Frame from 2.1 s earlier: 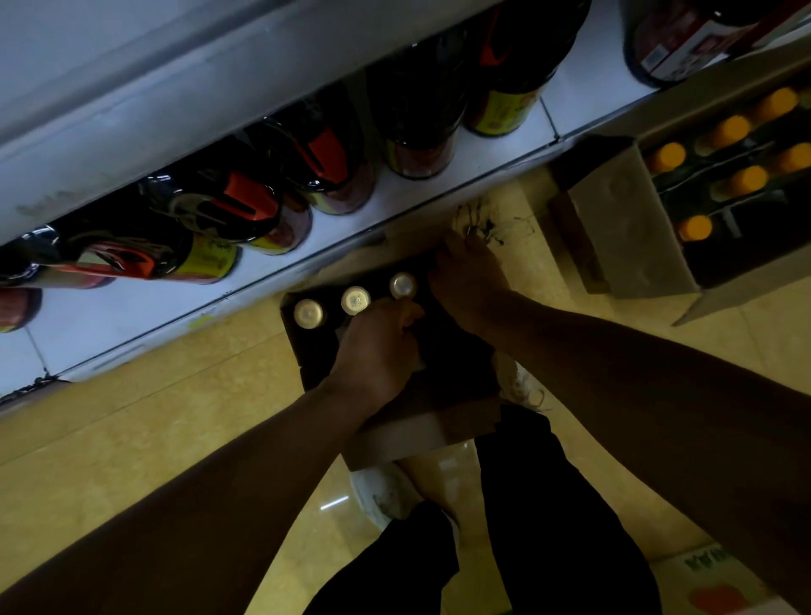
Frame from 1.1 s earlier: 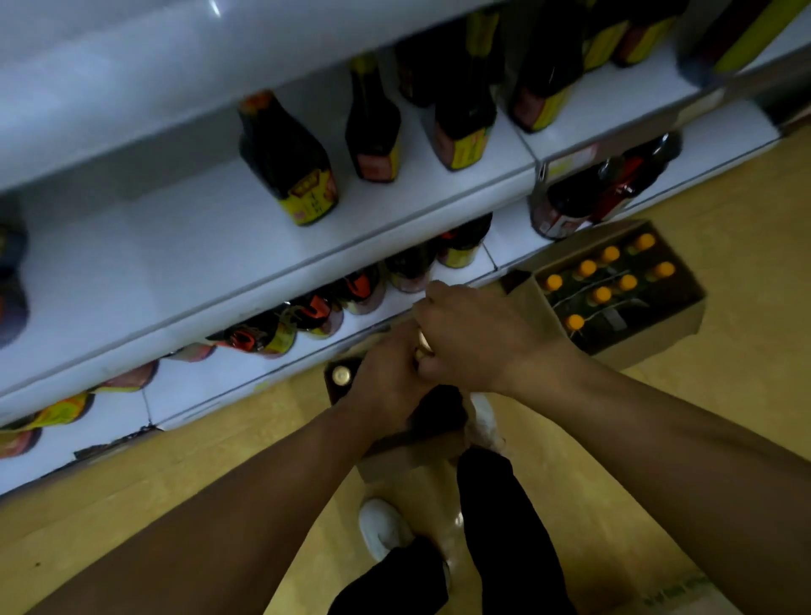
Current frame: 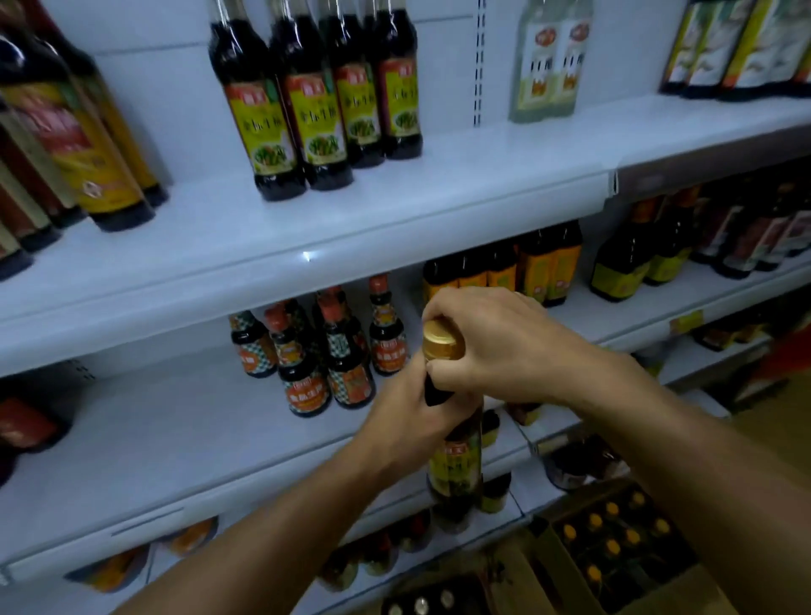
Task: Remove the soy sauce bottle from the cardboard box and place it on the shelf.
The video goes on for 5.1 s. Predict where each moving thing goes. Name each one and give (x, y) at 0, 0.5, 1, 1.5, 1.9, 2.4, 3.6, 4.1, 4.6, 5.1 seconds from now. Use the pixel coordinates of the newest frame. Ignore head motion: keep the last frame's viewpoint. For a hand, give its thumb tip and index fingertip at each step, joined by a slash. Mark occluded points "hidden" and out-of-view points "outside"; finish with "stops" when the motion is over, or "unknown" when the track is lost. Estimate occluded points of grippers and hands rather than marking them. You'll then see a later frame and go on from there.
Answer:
gold-capped soy sauce bottle: (454, 431) (434, 310) (406, 172) (390, 101) (374, 111) (365, 121) (369, 115) stops
left hand: (477, 383)/(472, 351) (460, 187)/(450, 171) outside outside (388, 155)/(371, 127) (396, 153)/(382, 127) (409, 179)/(400, 144) (410, 263)/(429, 232) (441, 397)/(450, 369) (432, 543)/(439, 520)
right hand: (423, 364)/(423, 328) (382, 139)/(375, 77) outside outside outside outside (362, 75)/(363, 59) (371, 186)/(366, 173) (412, 353)/(406, 335) (438, 530)/(434, 515)

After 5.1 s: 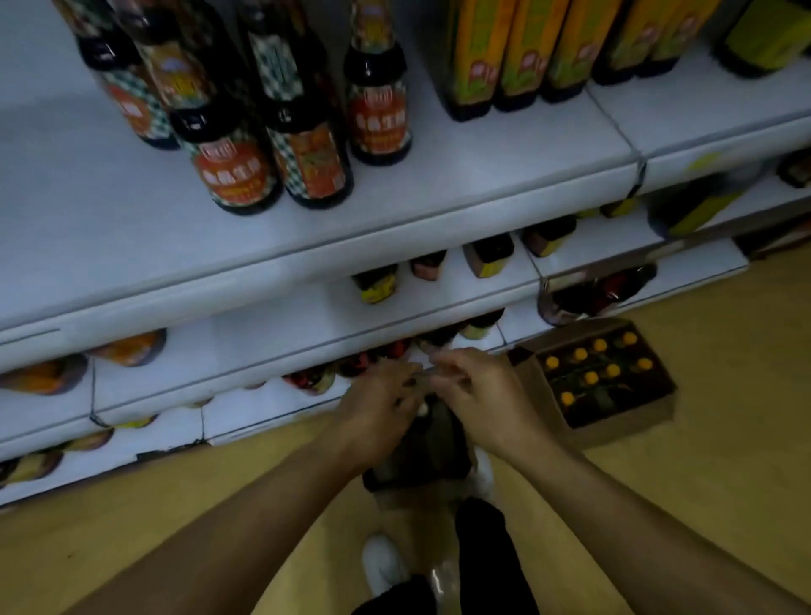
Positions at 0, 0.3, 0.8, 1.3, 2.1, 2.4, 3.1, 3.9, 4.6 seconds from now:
gold-capped soy sauce bottle: (423, 416) (423, 416) (423, 416) (424, 416) (427, 417) (434, 398) (482, 262) hidden hidden
left hand: (422, 388)/(433, 362) (423, 409)/(433, 392) (413, 436)/(416, 423) (413, 429)/(413, 423) (423, 424)/(428, 403) (446, 419)/(443, 397) (551, 219)/(538, 167) unknown
right hand: (433, 375)/(428, 356) (424, 398)/(419, 387) (429, 422)/(431, 410) (416, 417)/(414, 398) (425, 417)/(429, 402) (432, 398)/(431, 380) (460, 134)/outside unknown

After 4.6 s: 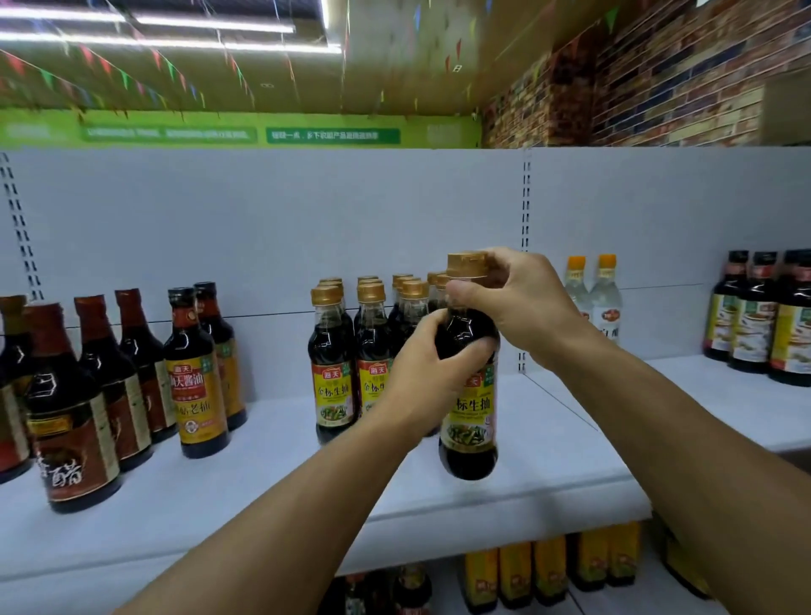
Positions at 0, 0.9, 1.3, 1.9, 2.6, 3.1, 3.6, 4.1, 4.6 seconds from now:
gold-capped soy sauce bottle: (468, 375) (462, 356) stops
left hand: (495, 337)/(474, 312) (488, 430)/(473, 395) (487, 437)/(473, 402) (474, 439)/(460, 401) (455, 509)/(451, 444) outside outside outside outside
right hand: (447, 285)/(454, 268) (450, 299)/(453, 291) (450, 302)/(450, 290) (460, 314)/(481, 278) (425, 417)/(437, 368) outside/(427, 546) outside outside outside

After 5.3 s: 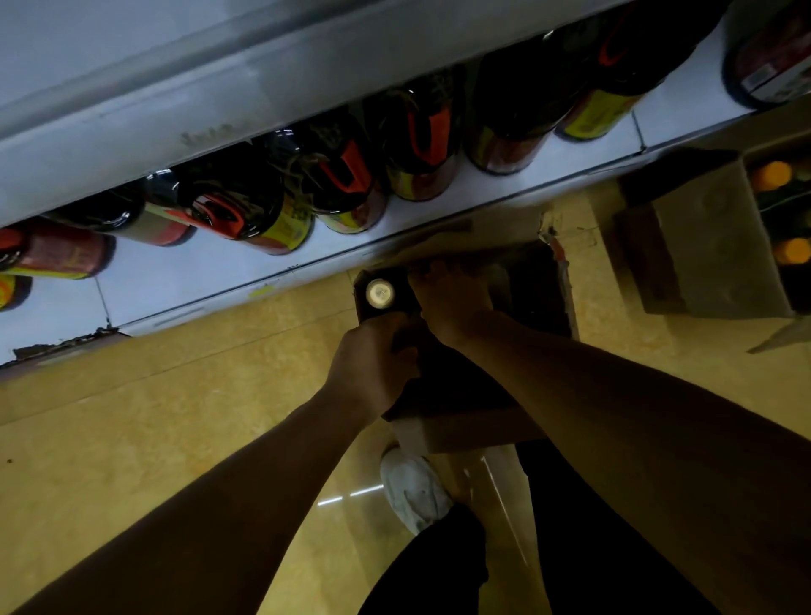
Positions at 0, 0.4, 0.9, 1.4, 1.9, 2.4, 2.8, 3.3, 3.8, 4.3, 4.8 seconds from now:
left hand: (407, 347)/(417, 329) (412, 335)/(410, 307) (456, 343)/(455, 300) unknown
right hand: (426, 312)/(413, 266) (427, 305)/(425, 277) (445, 317)/(442, 265) unknown

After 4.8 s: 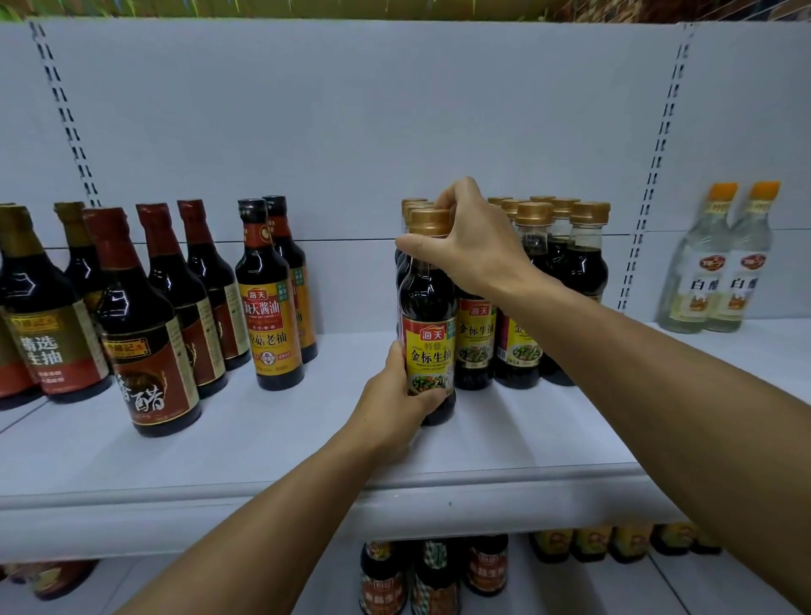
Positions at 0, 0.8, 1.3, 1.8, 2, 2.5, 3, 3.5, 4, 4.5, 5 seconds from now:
left hand: (443, 386)/(424, 338) (440, 390)/(409, 360) (454, 412)/(429, 361) (498, 589)/(454, 460) outside/(481, 558) outside outside outside outside outside outside
right hand: (394, 237)/(435, 208) (437, 250)/(464, 208) (455, 310)/(481, 270) (490, 496)/(514, 444) (495, 608)/(522, 545) outside outside outside outside outside outside

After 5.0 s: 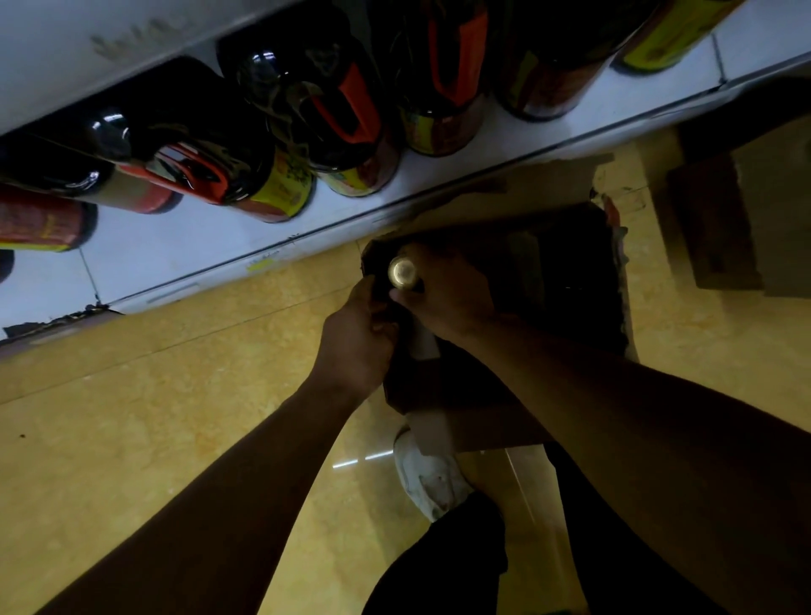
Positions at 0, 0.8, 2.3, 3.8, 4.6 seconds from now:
gold-capped soy sauce bottle: (400, 279) (610, 256) hidden hidden hidden
left hand: (388, 324)/(387, 275) (748, 399)/(677, 199) unknown
right hand: (390, 291)/(402, 253) (502, 316)/(580, 161) unknown

